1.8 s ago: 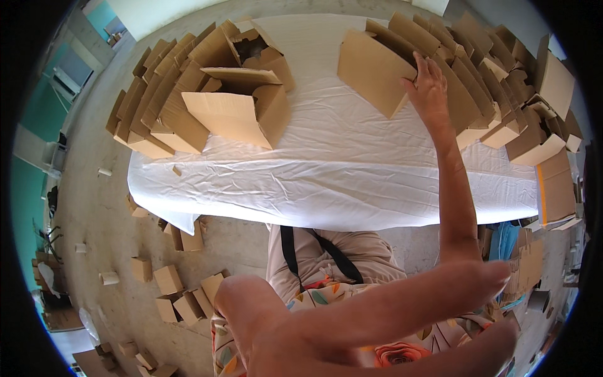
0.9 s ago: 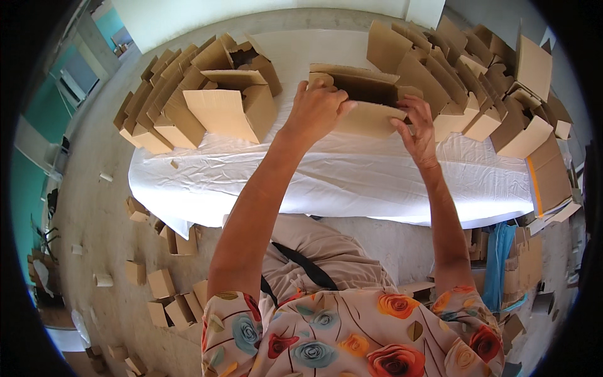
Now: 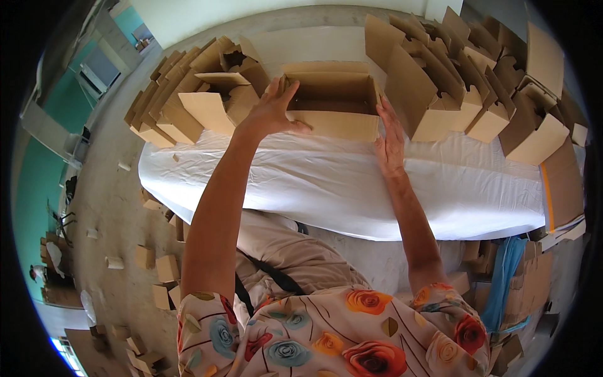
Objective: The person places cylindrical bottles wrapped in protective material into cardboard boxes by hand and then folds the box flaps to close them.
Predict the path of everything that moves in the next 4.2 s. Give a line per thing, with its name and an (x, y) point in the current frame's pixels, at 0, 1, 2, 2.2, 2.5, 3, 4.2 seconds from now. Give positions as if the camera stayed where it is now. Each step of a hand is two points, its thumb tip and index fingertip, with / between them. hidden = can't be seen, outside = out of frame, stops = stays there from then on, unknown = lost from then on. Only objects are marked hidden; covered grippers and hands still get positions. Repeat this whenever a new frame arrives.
brown cardboard box: (332, 104) (330, 91) (321, 89) (315, 110) (315, 113) stops
brown cardboard box: (421, 96) (424, 95) (403, 92) stops
plastic-wrapped white bottle: hidden hidden (361, 16) (297, 81) (299, 94) (303, 115) hidden
left hand: (306, 133)/(291, 81) (316, 130)/(280, 80) (315, 121)/(295, 113) (311, 138)/(292, 128) (306, 151)/(287, 133) (287, 144)/(248, 115) (288, 127)/(277, 103)
right hand: (379, 132)/(378, 107) (414, 72)/(409, 71) (380, 23)/outside (310, 96)/(305, 66) (299, 128)/(296, 118) (401, 124)/(402, 96) (360, 106)/(360, 87)

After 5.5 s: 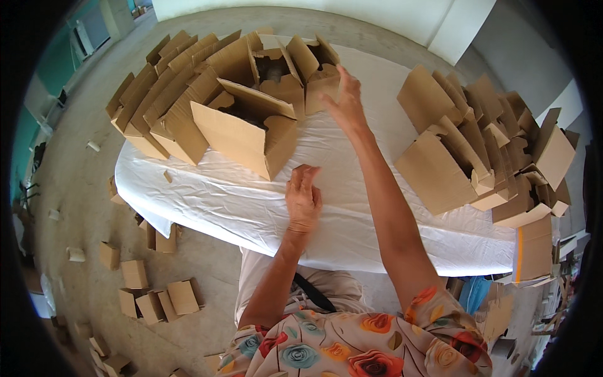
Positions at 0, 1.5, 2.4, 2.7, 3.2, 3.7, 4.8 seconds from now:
brown cardboard box: (441, 170) (380, 176) (380, 170) (382, 170) (384, 170) (384, 169) (377, 178)
brown cardboard box: (427, 98) (427, 98) (423, 116) (432, 140) (429, 141) (433, 152) (433, 152)
plastic-wrapped white bottle: hidden hidden hidden hidden hidden (463, 132) (350, 189)
left hand: (310, 188)/(318, 168) (367, 209)/(353, 167) (360, 206)/(348, 186) (362, 205)/(350, 186) (364, 206)/(351, 185) (364, 205)/(350, 184) (349, 215)/(341, 196)
right hand: (324, 98)/(341, 68) (411, 203)/(427, 184) (440, 129)/(445, 125) (451, 130)/(439, 137) (420, 129)/(412, 128) (459, 132)/(464, 113) (361, 182)/(354, 163)

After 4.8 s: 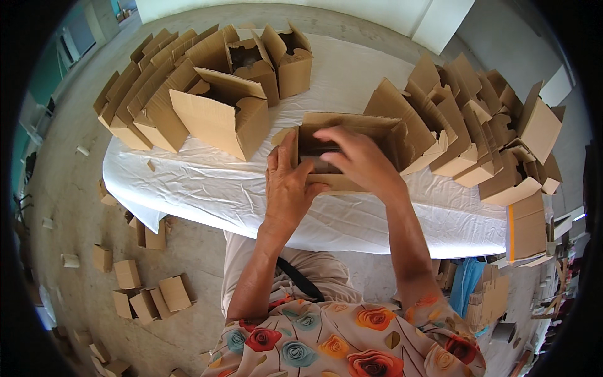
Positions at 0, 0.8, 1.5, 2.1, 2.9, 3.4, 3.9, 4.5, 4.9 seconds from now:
brown cardboard box: (349, 151) (348, 157) (348, 153) (344, 156) (334, 63) (329, 59) stops
brown cardboard box: (405, 118) (405, 118) (405, 118) (405, 118) (405, 118) (405, 118) (370, 140) (365, 147) (353, 135)
left hand: (324, 190)/(314, 170) (314, 192)/(292, 156) (312, 171)/(300, 149) (302, 145)/(294, 123) (295, 173)/(296, 144) (295, 174)/(298, 147) (313, 170)/(321, 151) (340, 155)/(333, 153) (327, 164)/(324, 143)
right hand: (332, 156)/(324, 137) (393, 183)/(395, 164) (390, 157)/(400, 124) (364, 196)/(380, 156) (324, 82)/(355, 67) (386, 104)/(405, 79) (379, 172)/(382, 165) (400, 166)/(400, 163) (425, 147)/(425, 140)

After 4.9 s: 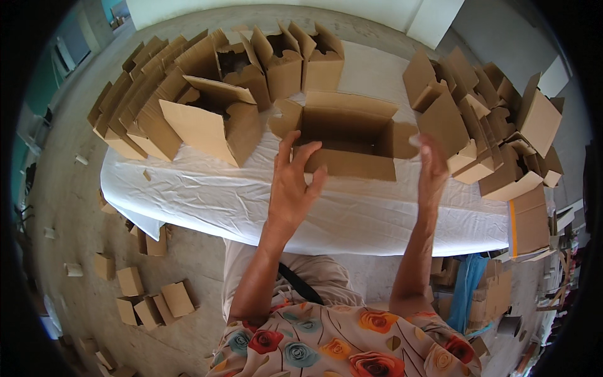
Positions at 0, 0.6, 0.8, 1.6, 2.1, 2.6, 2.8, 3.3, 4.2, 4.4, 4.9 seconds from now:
brown cardboard box: (447, 132) (436, 147) stops
plastic-wrapped white bottle: hidden hidden hidden (432, 117) (399, 123) (350, 130) (350, 134) (348, 148) hidden hidden hidden
left hand: (320, 168)/(318, 147) (328, 169)/(321, 142) (329, 169)/(321, 142) (331, 167)/(321, 142) (330, 168)/(321, 141) (333, 168)/(322, 142) (334, 167)/(324, 142) (332, 169)/(326, 144) (311, 148)/(308, 132) (310, 140)/(304, 124) (310, 139)/(307, 118)
right hand: (422, 146)/(422, 139) (464, 152)/(455, 151) (437, 133)/(429, 128) (432, 133)/(429, 108) (398, 138)/(433, 100) (354, 130)/(373, 109) (364, 139)/(380, 112) (395, 145)/(422, 123) (381, 156)/(387, 139) (383, 140)/(404, 121) (375, 134)/(377, 121)

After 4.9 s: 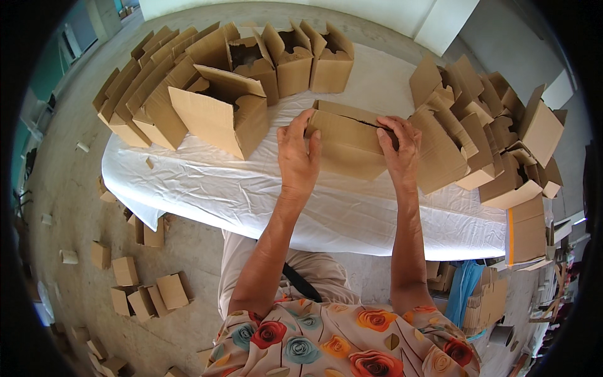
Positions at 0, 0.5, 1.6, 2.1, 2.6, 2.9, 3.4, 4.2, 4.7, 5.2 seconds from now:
brown cardboard box: (351, 139) (353, 141) (365, 67) stops
brown cardboard box: (441, 149) (441, 149) (441, 149) (433, 146) (366, 153) (370, 154) (368, 158) stops
brown cardboard box: (432, 80) (432, 80) (432, 80) (432, 80) (432, 80) (432, 80) (432, 80) (432, 88) (445, 107) (447, 140)
left hand: (316, 135)/(314, 113) (314, 132)/(313, 115) (311, 165)/(314, 138) (306, 165)/(313, 143) (374, 171)/(375, 165) (362, 161)/(353, 158) (351, 192)/(333, 137) (345, 207)/(317, 151) (343, 202)/(317, 149) (346, 199)/(318, 147)
right hand: (380, 134)/(382, 121) (374, 171)/(378, 135) (366, 78)/(384, 58) (440, 151)/(449, 136) (387, 176)/(389, 173) (394, 171)/(403, 165) (407, 189)/(419, 153) (430, 97)/(447, 80) (433, 125)/(435, 113) (466, 133)/(460, 137)

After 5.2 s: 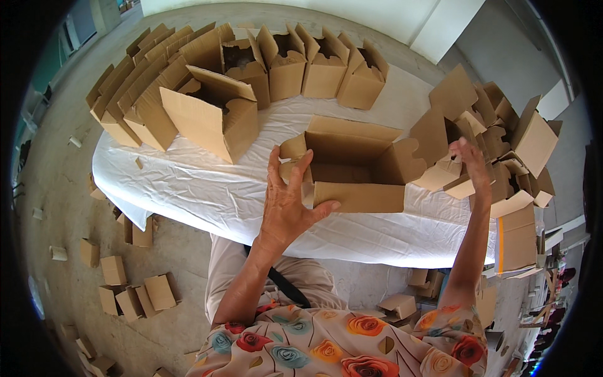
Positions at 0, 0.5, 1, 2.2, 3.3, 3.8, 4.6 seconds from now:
plastic-wrapped white bottle: hidden hidden hidden (426, 135) (441, 125) (348, 162) (345, 172)
left hand: (334, 206)/(307, 154) (337, 205)/(308, 153) (336, 204)/(308, 152) (337, 184)/(295, 133) (384, 202)/(388, 145) (330, 193)/(337, 183) (322, 195)/(330, 183)
right hand: (458, 143)/(452, 146) (436, 154)/(443, 153) (428, 154)/(436, 153) (457, 174)/(450, 147) (436, 173)/(423, 143) (374, 183)/(372, 152) (436, 172)/(440, 153)

